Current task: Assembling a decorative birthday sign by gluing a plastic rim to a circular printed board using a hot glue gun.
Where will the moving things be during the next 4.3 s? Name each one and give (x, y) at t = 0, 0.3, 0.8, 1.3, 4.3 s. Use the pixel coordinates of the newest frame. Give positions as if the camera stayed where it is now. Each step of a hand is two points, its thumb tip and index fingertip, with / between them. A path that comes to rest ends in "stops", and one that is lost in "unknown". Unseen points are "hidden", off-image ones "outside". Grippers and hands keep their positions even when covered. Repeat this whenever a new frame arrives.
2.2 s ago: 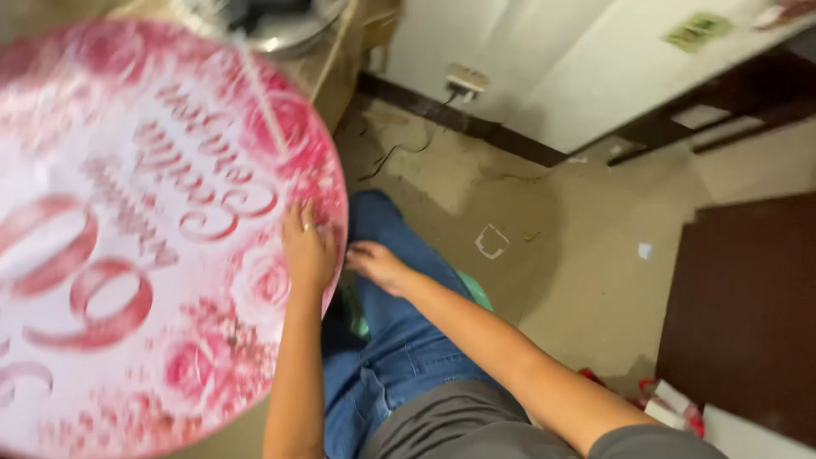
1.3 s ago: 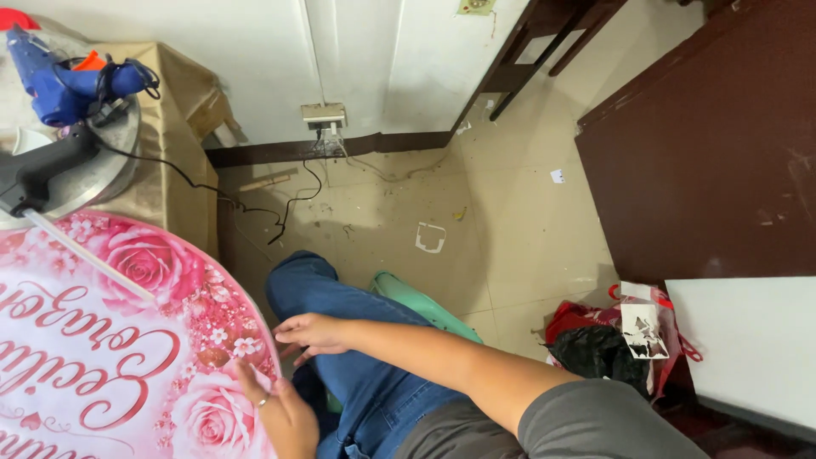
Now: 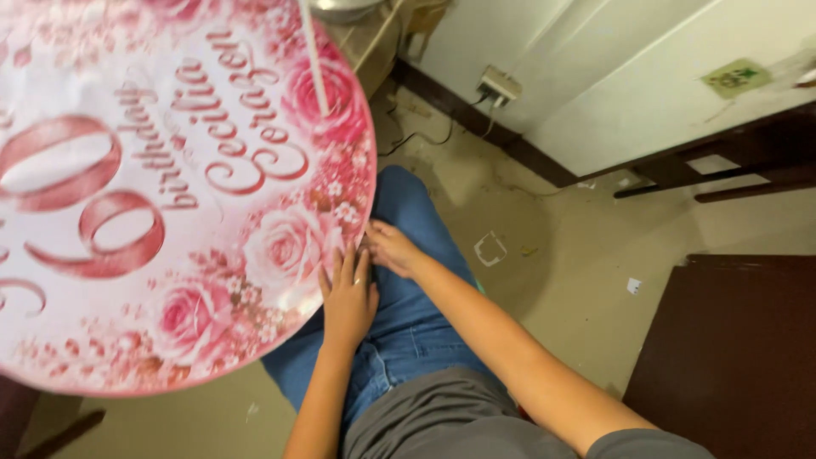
round pink floral birthday sign: (166, 191) (261, 159) (285, 129) (275, 130) (255, 143)
left hand: (372, 287)/(363, 251) (332, 271)/(317, 245) (387, 213)/(366, 172) (403, 212)/(381, 168) (294, 302)/(277, 284)
right hand: (369, 223)/(355, 226) (407, 269)/(379, 267) (377, 203)/(346, 221) (396, 206)/(359, 218) (364, 225)/(354, 204)

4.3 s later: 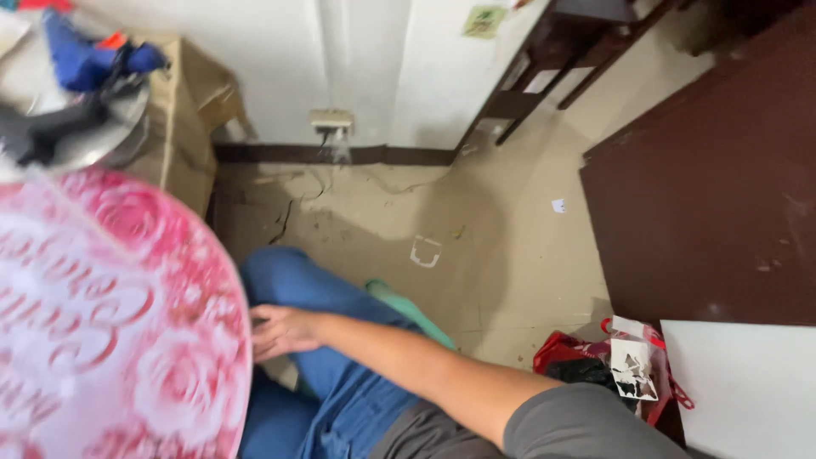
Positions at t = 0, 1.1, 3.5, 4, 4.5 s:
round pink floral birthday sign: (102, 325) outside (84, 322) (88, 326) (16, 423)
left hand: (243, 438)/(214, 434) (224, 436)/(201, 419) unknown
right hand: (255, 333)/(241, 317) (251, 284)/(252, 287) (249, 345)/(248, 329) (255, 332)/(250, 319) (263, 326)/(256, 318)

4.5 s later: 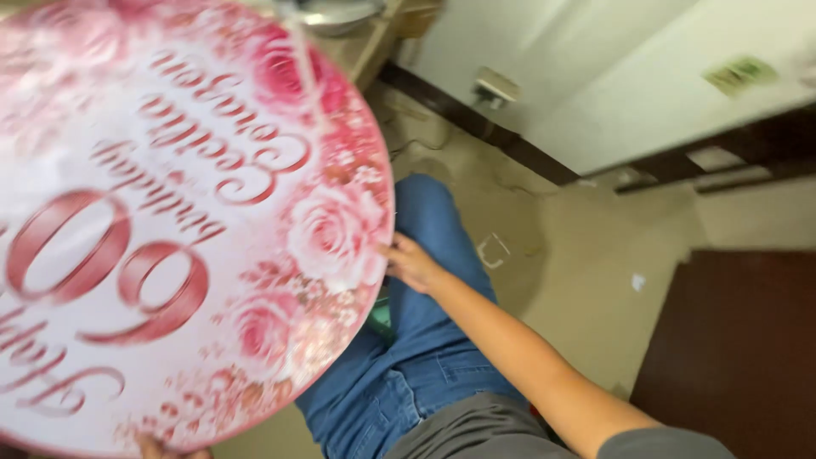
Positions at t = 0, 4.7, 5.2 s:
round pink floral birthday sign: (166, 223) hidden (265, 160)
right hand: (378, 245)/(370, 234) (464, 279)/(482, 266) (463, 277)/(480, 265)

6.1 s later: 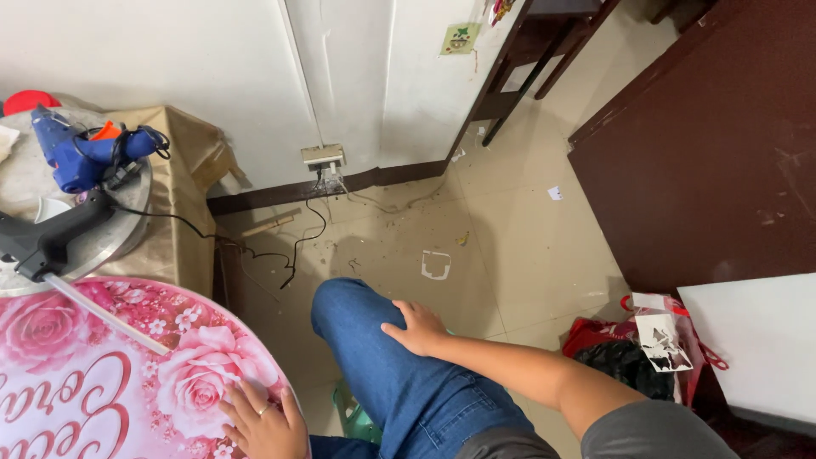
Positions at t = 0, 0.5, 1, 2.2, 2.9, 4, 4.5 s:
left hand: (286, 389)/(241, 382) (296, 377)/(252, 367) (302, 365)/(261, 355) (279, 355)/(238, 350) (278, 344)/(245, 330) (258, 282)/(217, 273) (196, 263)/(163, 251)
right hand: (385, 327)/(397, 301) (386, 327)/(397, 301) (385, 325)/(396, 300) (391, 321)/(403, 297) (391, 320)/(402, 296) (400, 294)/(406, 272) (398, 291)/(403, 270)

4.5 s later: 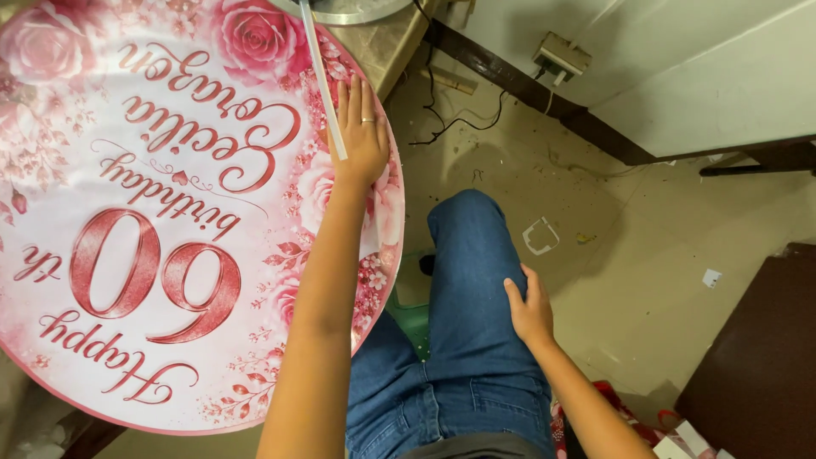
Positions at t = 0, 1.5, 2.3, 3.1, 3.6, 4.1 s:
round pink floral birthday sign: (179, 204) (179, 204) (202, 241) (204, 251) (217, 253) (215, 269)
left hand: (378, 116)/(363, 81) (407, 246)/(387, 221) (387, 297)/(379, 285) (385, 315)/(382, 295) (356, 345)/(348, 325) (342, 352)/(334, 349)
right hand: (509, 281)/(523, 264) (513, 278)/(528, 262) (514, 276)/(529, 260) (399, 269)/(392, 266) (395, 273)/(396, 267) (396, 269)/(396, 260)

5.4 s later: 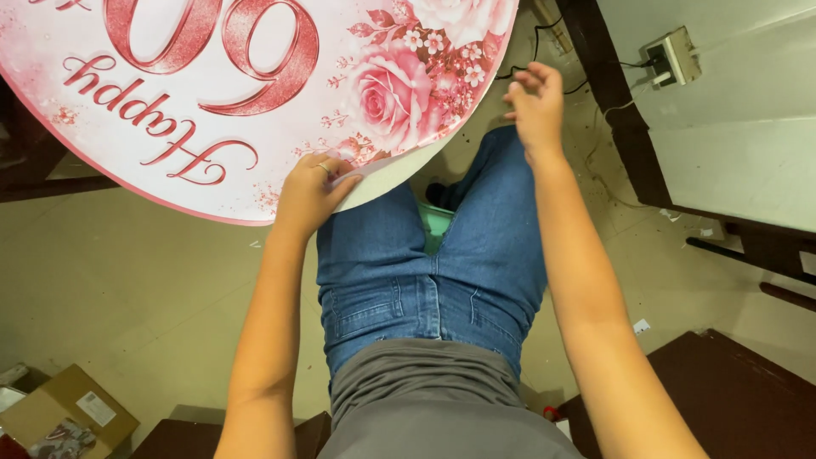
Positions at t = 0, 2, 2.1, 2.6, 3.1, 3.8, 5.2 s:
round pink floral birthday sign: (249, 70) outside outside (258, 19) (248, 35) (247, 49) (243, 66)
black hot glue gun: hidden hidden outside (596, 91) (513, 142) (513, 127) (480, 160)
left hand: (355, 180)/(345, 174) (363, 165)/(357, 153) (362, 163)/(356, 152) (343, 157)/(338, 160) stops

